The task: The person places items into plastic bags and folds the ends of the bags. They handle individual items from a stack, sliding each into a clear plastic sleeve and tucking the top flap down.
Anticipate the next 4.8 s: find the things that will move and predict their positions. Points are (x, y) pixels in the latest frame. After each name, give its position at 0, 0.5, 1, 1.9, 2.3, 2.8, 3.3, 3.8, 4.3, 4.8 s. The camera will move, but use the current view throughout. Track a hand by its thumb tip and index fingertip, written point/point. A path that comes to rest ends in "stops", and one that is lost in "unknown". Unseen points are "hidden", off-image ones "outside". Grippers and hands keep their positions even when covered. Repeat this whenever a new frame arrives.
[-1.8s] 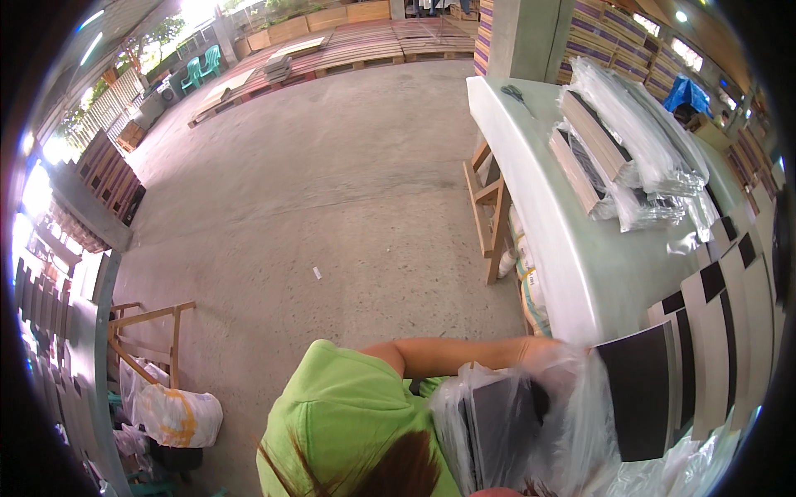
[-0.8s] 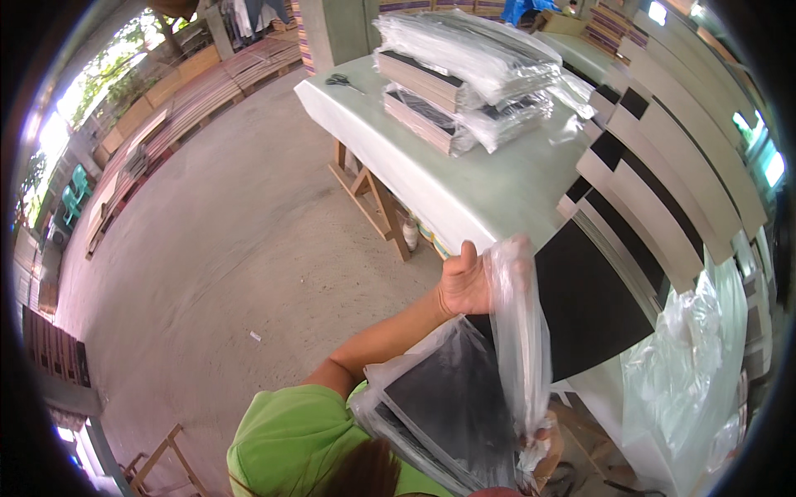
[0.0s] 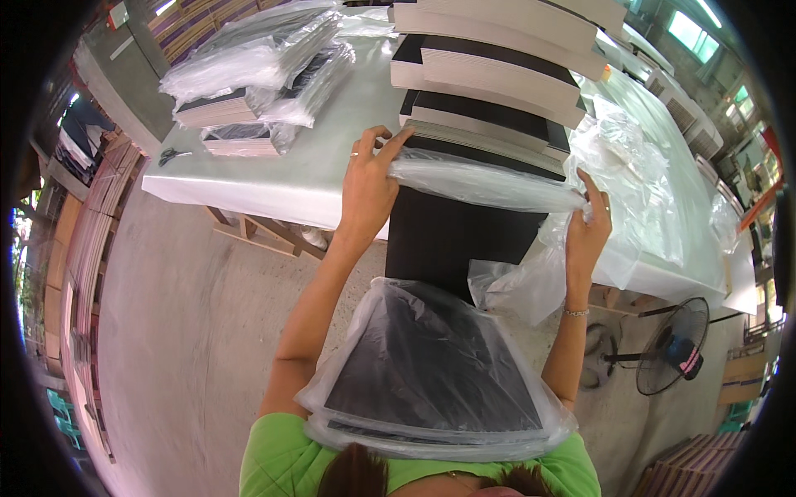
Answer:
black and white board: (463, 224) (476, 256) (438, 344) (455, 354) stops
clear plastic bag: (483, 184) (478, 218) (436, 352) (456, 360) stops
clear plastic bag: (525, 280) (547, 296) (519, 317) (520, 275) (499, 287) (507, 300) (483, 314) (483, 311) (479, 307) (476, 305)
clear plastic bag: hidden hidden hidden hidden hidden (617, 349) (530, 289) (521, 297) (515, 293) (506, 290)
left hand: (382, 178)/(409, 132) (356, 214)/(369, 166) (374, 298)/(381, 292) (503, 292)/(494, 286) (496, 259)/(494, 270) (459, 235)/(463, 246) (495, 269)/(488, 280) (494, 281)/(484, 278) (489, 274)/(478, 273) (484, 273)/(473, 276)
right hand: (583, 217)/(584, 175) (587, 236)/(584, 205) (512, 318)/(510, 315) (609, 274)/(550, 204) (530, 266)/(539, 230) (667, 345)/(664, 339) (500, 296)/(510, 268) (503, 285)/(503, 272) (501, 281)/(498, 268) (494, 279)/(490, 267)

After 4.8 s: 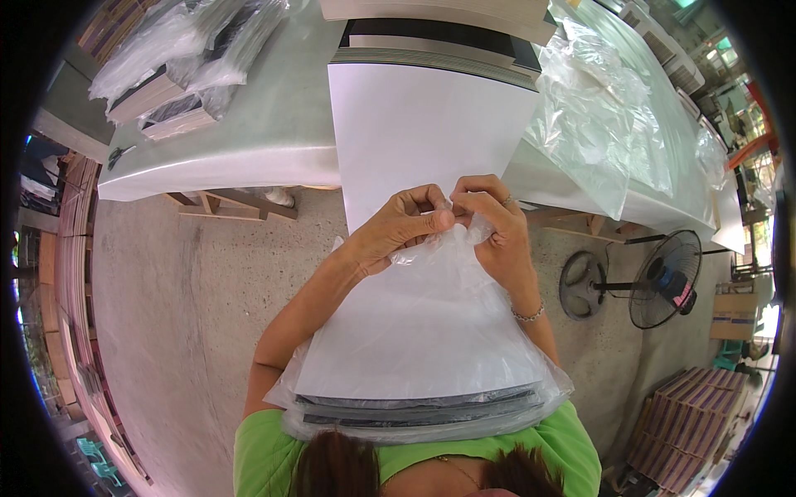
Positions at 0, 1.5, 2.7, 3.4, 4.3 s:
clear plastic bag: (445, 251) (442, 261) (465, 231) (468, 244) (430, 166)
clear plastic bag: (480, 229) (483, 231) hidden hidden (524, 254)
left hand: (449, 212)/(438, 216) (446, 208)/(457, 224) (381, 167)/(395, 174) (380, 263)/(398, 257) (333, 156)/(333, 133)
right hand: (464, 217)/(457, 203) (448, 224)/(450, 215) (547, 215)/(541, 215) (542, 202)/(521, 194) (536, 208)/(538, 177)

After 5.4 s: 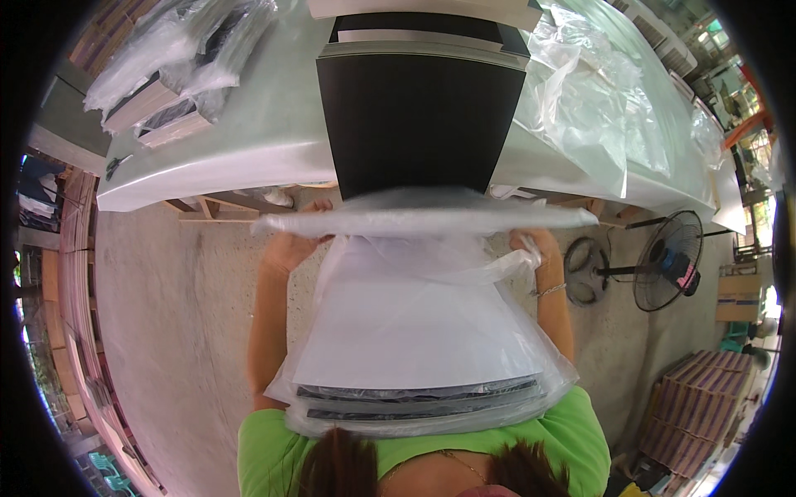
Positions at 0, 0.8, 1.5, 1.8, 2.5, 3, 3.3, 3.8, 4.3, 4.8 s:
black and white board: (420, 221) (414, 319) stops
clear plastic bag: (420, 219) (421, 329) stops
clear plastic bag: (512, 261) (513, 196) (465, 203) (465, 213) (452, 227) (470, 185) (483, 211) (442, 219) (446, 212) (468, 201)
left hand: (314, 212)/(325, 205) (502, 177)/(499, 170) (469, 163)/(465, 165) (479, 171)/(478, 180) (476, 180)/(461, 185) (411, 140)/(412, 150) (465, 185)/(462, 173) (333, 204)/(380, 185) (324, 224)/(352, 212) (331, 253)/(372, 224)
right hand: (516, 218)/(516, 220) (634, 166)/(545, 83) (533, 170)/(487, 116) (521, 175)/(481, 131) (483, 186)/(483, 179) (532, 159)/(527, 154) (484, 145)/(485, 147) (542, 159)/(509, 153) (558, 162)/(521, 150) (624, 192)/(579, 149)

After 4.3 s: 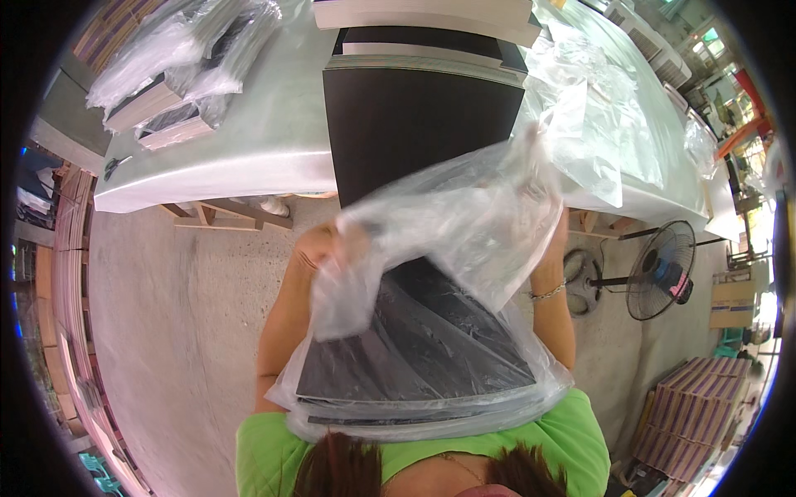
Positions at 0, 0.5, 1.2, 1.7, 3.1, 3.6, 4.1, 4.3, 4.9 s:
black and white board: (419, 137) (419, 137) (417, 164) (424, 217) (392, 302) (412, 321) stops
clear plastic bag: (448, 224) (469, 213) (424, 113) (426, 186) (394, 315) (416, 333) stops
clear plastic bag: hidden hidden hidden (574, 125) (574, 125) (547, 136) (493, 168) (457, 203) (432, 212)
clear plastic bag: hidden hidden hidden hidden (610, 155) (610, 155) (610, 155) (610, 155) (564, 180)
left hand: (327, 232)/(355, 221) (334, 260)/(374, 233) (306, 130)/(328, 75) (294, 187)/(321, 151) (331, 239)/(331, 229) (313, 192)/(317, 185) (469, 184)/(468, 159) (418, 158)/(427, 171) (398, 179)/(404, 191)
right hand: (557, 178)/(521, 165) (620, 207)/(578, 165) (549, 132)/(538, 94) (571, 190)/(567, 168) (530, 101)/(555, 81) (547, 100)/(547, 90) (499, 116)/(508, 89) (540, 118)/(558, 105) (524, 126)/(527, 121)

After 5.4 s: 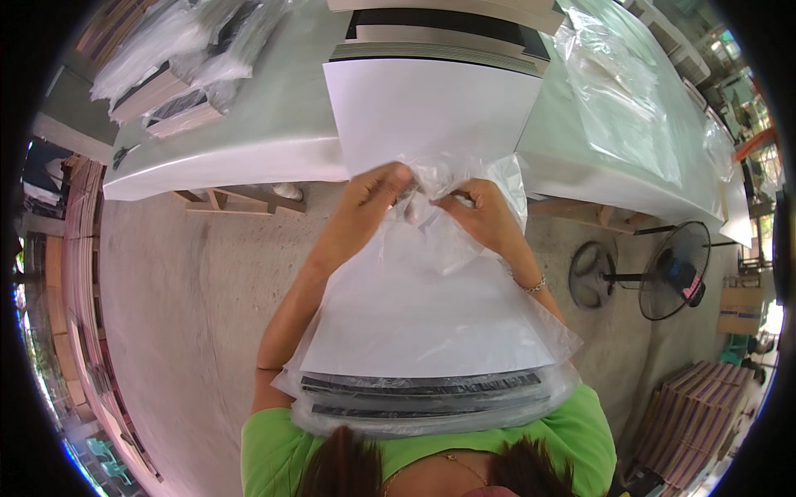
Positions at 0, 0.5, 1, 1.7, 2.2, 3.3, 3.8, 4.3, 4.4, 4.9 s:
clear plastic bag: (417, 230) (402, 207) (407, 186) (372, 211) (386, 220) (369, 220) (376, 208) (376, 207) (376, 207) (382, 211)
clear plastic bag: (485, 199) (464, 215) (470, 216) (484, 200) (491, 202) (482, 186) (480, 185) (480, 190) stops
left hand: (405, 171)/(416, 189) (379, 193)/(375, 184) (373, 199)/(377, 203) (402, 212)/(403, 218) (406, 215)/(408, 224) (415, 221)/(417, 223) (409, 210)/(411, 225) (403, 208)/(416, 206) (407, 210)/(415, 205) (410, 217)/(398, 195)
right hand: (436, 204)/(449, 203) (444, 187)/(451, 190) (502, 175)/(498, 185) (409, 229)/(420, 216) (434, 218)/(434, 203) (440, 225)/(425, 221) (441, 219)/(427, 211) (438, 213)/(428, 199) (433, 211)/(430, 193) (436, 218)/(439, 218)

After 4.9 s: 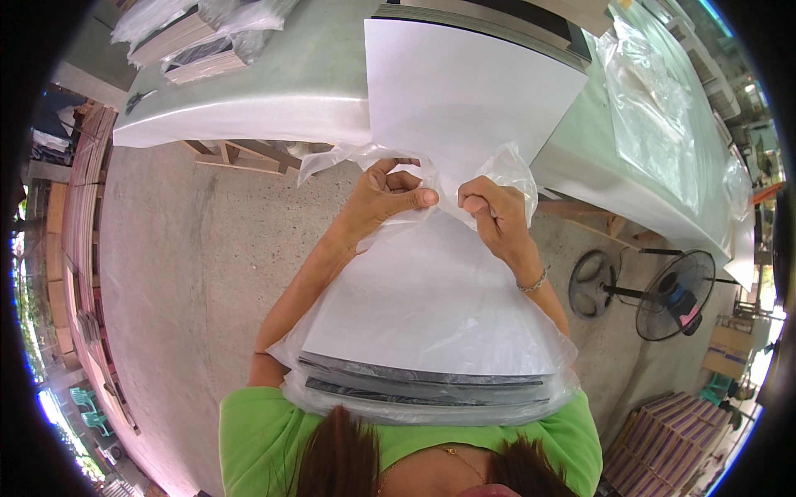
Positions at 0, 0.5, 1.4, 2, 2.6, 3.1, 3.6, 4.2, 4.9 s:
black and white board: (466, 96) (466, 96) (466, 96) (466, 96) (466, 96) (466, 96) (466, 96) (466, 96) (471, 144)
clear plastic bag: (404, 180) (411, 182) (416, 192) (463, 202) (439, 208) (484, 195) (447, 198) (480, 129) (473, 108)
clear plastic bag: (510, 174) (513, 186) (506, 177) (502, 233) (524, 231) (539, 229) (521, 278) (554, 241) (579, 202)
left hand: (432, 191)/(422, 167) (432, 192)/(419, 164) (420, 180)/(413, 158) (437, 190)/(452, 167) (316, 142)/(378, 126) (374, 205)/(406, 202) (316, 117)/(351, 105) (354, 101)/(355, 80) (319, 93)/(342, 51)
right hand: (460, 196)/(463, 196) (457, 197)/(451, 177) (460, 195)/(454, 191) (485, 179)/(487, 176) (587, 213)/(566, 168) (611, 169)/(592, 160) (555, 251)/(514, 221) (603, 185)/(594, 168) (613, 148)/(605, 108)

